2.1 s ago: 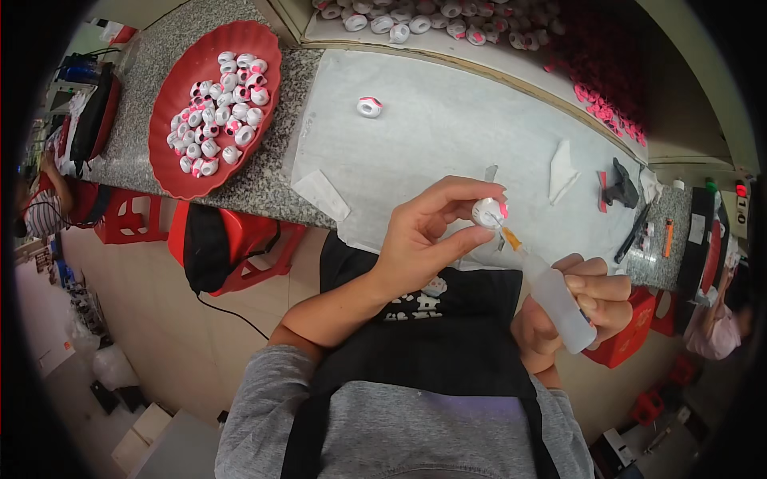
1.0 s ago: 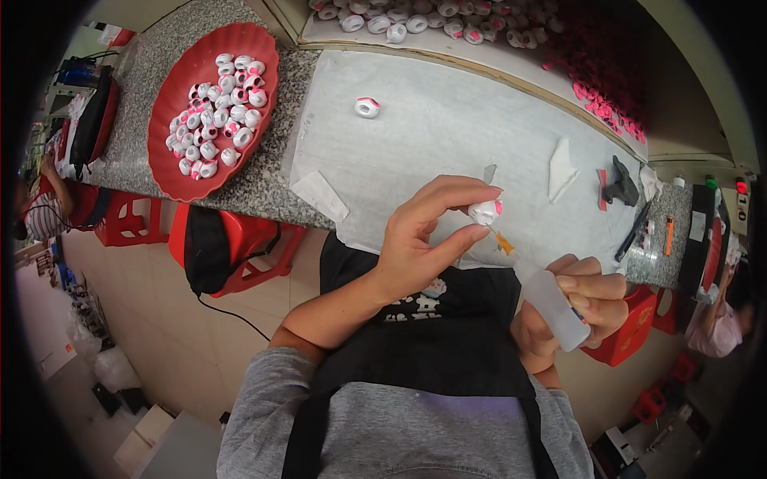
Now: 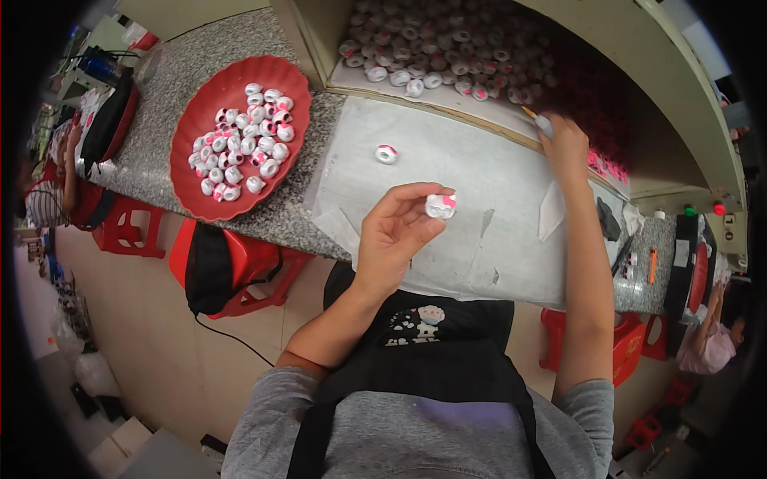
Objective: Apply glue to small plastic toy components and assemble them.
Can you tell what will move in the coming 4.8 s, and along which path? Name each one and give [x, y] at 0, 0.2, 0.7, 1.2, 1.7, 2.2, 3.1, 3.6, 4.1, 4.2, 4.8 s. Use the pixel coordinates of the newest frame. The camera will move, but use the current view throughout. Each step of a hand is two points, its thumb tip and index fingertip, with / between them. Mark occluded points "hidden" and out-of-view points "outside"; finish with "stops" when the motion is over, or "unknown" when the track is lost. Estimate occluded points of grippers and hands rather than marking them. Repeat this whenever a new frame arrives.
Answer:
translucent glue bottle with orange needle tip: [543, 123] [569, 152] [542, 271] [538, 268] [526, 269] [528, 274] [526, 273] [524, 268] [526, 253] [540, 254] [561, 262]
white and pink toy head: [441, 206] [437, 207] [483, 240] [494, 253] [495, 261] [495, 271] [497, 264] [495, 259] [443, 200] [421, 173] [416, 156]
small pink visor piece: hidden [548, 135] [492, 265] [489, 257] [492, 268] [491, 279] [492, 271] [490, 267] hidden hidden hidden
left hand: [441, 226]/[435, 187] [437, 228]/[432, 189] [473, 254]/[480, 227] [478, 264]/[490, 241] [479, 273]/[491, 248] [480, 280]/[487, 265] [479, 276]/[491, 253] [479, 274]/[490, 252] [434, 212]/[443, 190] [412, 183]/[423, 165] [493, 107]/[506, 97]
right hand: [542, 127]/[546, 115] [551, 144]/[551, 132] [500, 272]/[511, 263] [498, 262]/[510, 259] [485, 280]/[492, 241] [485, 285]/[496, 255] [491, 277]/[493, 245] [491, 273]/[492, 243] [495, 251]/[501, 218] [510, 252]/[516, 219] [547, 269]/[565, 235]

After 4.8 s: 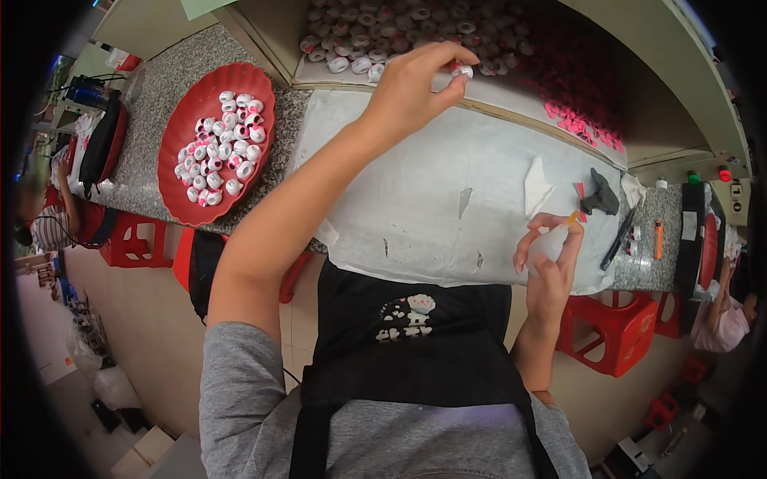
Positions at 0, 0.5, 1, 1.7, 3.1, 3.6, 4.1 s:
translucent glue bottle with orange needle tip: [551, 243] [541, 252] [561, 301] [531, 315] [525, 314] [561, 282] [537, 85]
white and pink toy head: [461, 72] [456, 216] [460, 228] [463, 233] [467, 239] [443, 214] hidden
left hand: [463, 83]/[476, 71] [457, 231]/[467, 201] [460, 247]/[464, 205] [462, 253]/[467, 210] [465, 261]/[475, 225] [446, 236]/[448, 196] unknown
right hand: [536, 251]/[555, 214] [544, 266]/[548, 226] [548, 319]/[584, 283] [488, 333]/[550, 308] [496, 323]/[545, 309] [539, 283]/[580, 271] [536, 92]/[536, 76]

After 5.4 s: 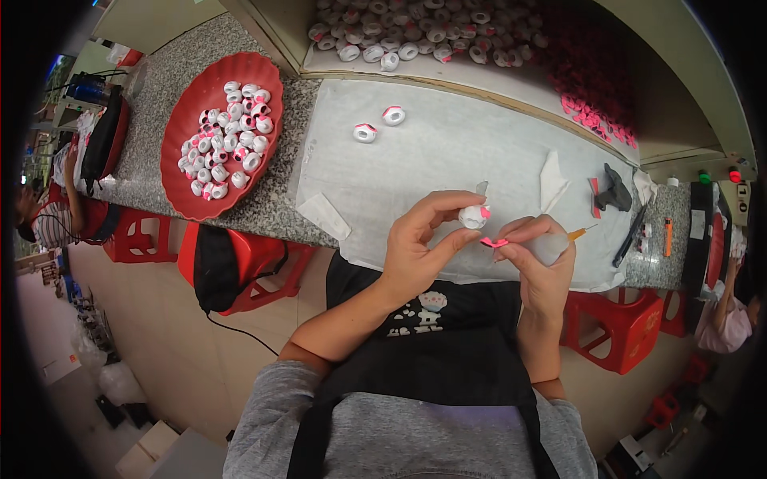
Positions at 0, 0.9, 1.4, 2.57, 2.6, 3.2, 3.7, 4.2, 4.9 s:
translucent glue bottle with orange needle tip: [548, 247] [539, 240] [521, 253] [526, 260] [526, 260] [525, 253] [523, 251] [515, 232] [552, 240]
white and pink toy head: [475, 216] [480, 228] [484, 240] [486, 254] [486, 254] [485, 246] [481, 256] [476, 230] [407, 167]
small pink visor piece: [494, 242] [481, 236] [486, 250] [493, 261] [493, 261] [488, 252] [488, 262] [480, 237] hidden
left hand: [474, 237]/[472, 197] [472, 240]/[479, 214] [476, 257]/[487, 226] [479, 267]/[487, 246] [479, 268]/[487, 247] [476, 265]/[486, 237] [474, 271]/[480, 247] [473, 244]/[479, 220] [481, 60]/[471, 53]
right hand: [503, 245]/[516, 237] [494, 240]/[503, 235] [480, 266]/[494, 218] [488, 266]/[491, 233] [488, 266]/[492, 233] [490, 257]/[489, 226] [490, 267]/[487, 238] [477, 244]/[476, 210] [525, 237]/[529, 202]

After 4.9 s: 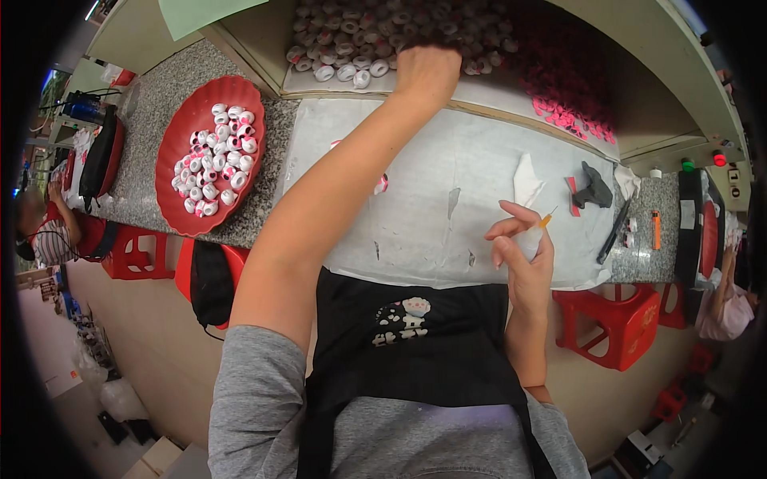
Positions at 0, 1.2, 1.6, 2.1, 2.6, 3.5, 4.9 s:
translucent glue bottle with orange needle tip: [527, 241] [547, 276] [514, 305] [509, 305] [512, 308] [516, 305] [539, 101]
white and pink toy head: hidden [440, 220] [441, 223] [443, 226] [443, 226] [449, 234] [387, 193]
left hand: [454, 69]/[443, 63] [432, 238]/[437, 203] [436, 241]/[435, 201] [437, 245]/[437, 205] [437, 244]/[437, 204] [448, 254]/[450, 218] [388, 210]/[377, 174]
right hand: [500, 239]/[504, 205] [525, 286]/[564, 257] [475, 321]/[526, 293] [473, 320]/[522, 295] [485, 318]/[528, 297] [497, 303]/[528, 295] [536, 107]/[541, 93]

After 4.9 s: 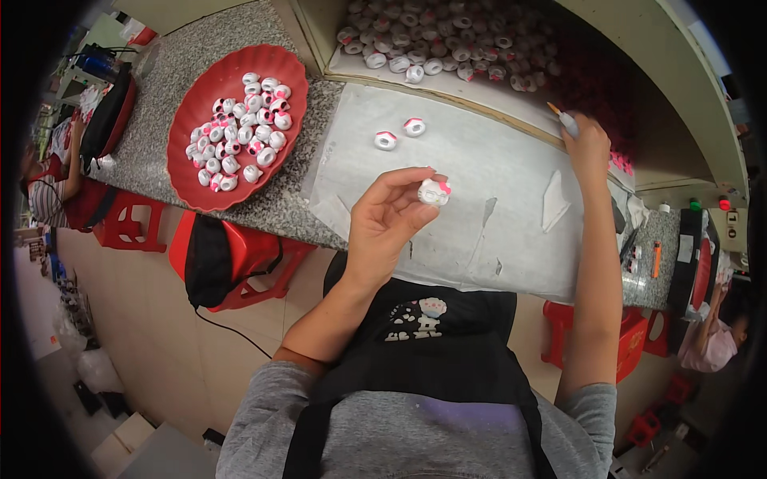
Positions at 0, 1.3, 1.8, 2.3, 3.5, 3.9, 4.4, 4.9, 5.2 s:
translucent glue bottle with orange needle tip: [569, 123] [526, 219] [522, 241] [518, 240] [510, 248] [512, 253] [512, 253] [560, 209] [512, 271]
white and pink toy head: [434, 192] [464, 223] [468, 228] [467, 228] [472, 250] [474, 246] [473, 245] [463, 229] [468, 232]
small pink visor piece: hidden [483, 214] [470, 240] [470, 237] [475, 257] [475, 254] [475, 253] [469, 237] [476, 241]
white tissue: [554, 201] [554, 201] [554, 201] [554, 201] [554, 201] [554, 201] [554, 201] [550, 204] [480, 227]
left hand: [433, 209]/[424, 172] [459, 243]/[460, 203] [460, 243]/[467, 217] [460, 245]/[462, 217] [460, 264]/[465, 243] [461, 262]/[466, 235] [462, 261]/[467, 234] [458, 242]/[457, 218] [466, 244]/[463, 221]
right hand: [566, 128]/[572, 116] [491, 217]/[498, 213] [485, 244]/[492, 237] [479, 242]/[491, 232] [471, 268]/[476, 240] [475, 262]/[474, 231] [477, 261]/[478, 229] [553, 206]/[560, 196] [484, 249]/[492, 239]

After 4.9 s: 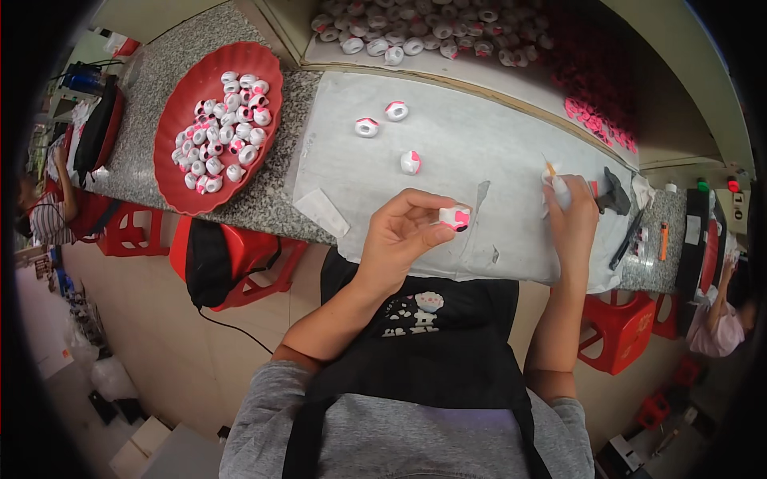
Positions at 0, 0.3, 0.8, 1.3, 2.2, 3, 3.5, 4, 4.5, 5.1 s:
translucent glue bottle with orange needle tip: [560, 192] [508, 261] [544, 254] [520, 259] [518, 253] [561, 403] [519, 252] [546, 237] [560, 262] [543, 246]
white and pink toy head: [454, 218] [459, 222] [478, 230] [479, 242] [471, 240] [489, 409] [476, 245] [393, 153] [391, 141] [389, 126]
small pink visor piece: [460, 226] [468, 231] [482, 239] [478, 249] [472, 245] hidden hidden hidden hidden hidden
white tissue: [549, 187] [470, 216] [537, 198] stops
left hand: [449, 232]/[447, 207] [458, 234]/[453, 210] [470, 244]/[470, 217] [471, 257]/[477, 229] [467, 253]/[471, 230] [499, 410]/[497, 415] [463, 256]/[474, 234] [392, 163]/[397, 140] [499, 62]/[509, 56] [487, 196]/[494, 172]
right hand: [553, 189]/[559, 178] [477, 238]/[485, 228] [503, 251]/[516, 213] [482, 257]/[485, 224] [478, 251]/[481, 223] [512, 421]/[520, 407] [476, 257]/[479, 221] [519, 231]/[522, 202] [533, 255]/[539, 232] [546, 258]/[549, 219]

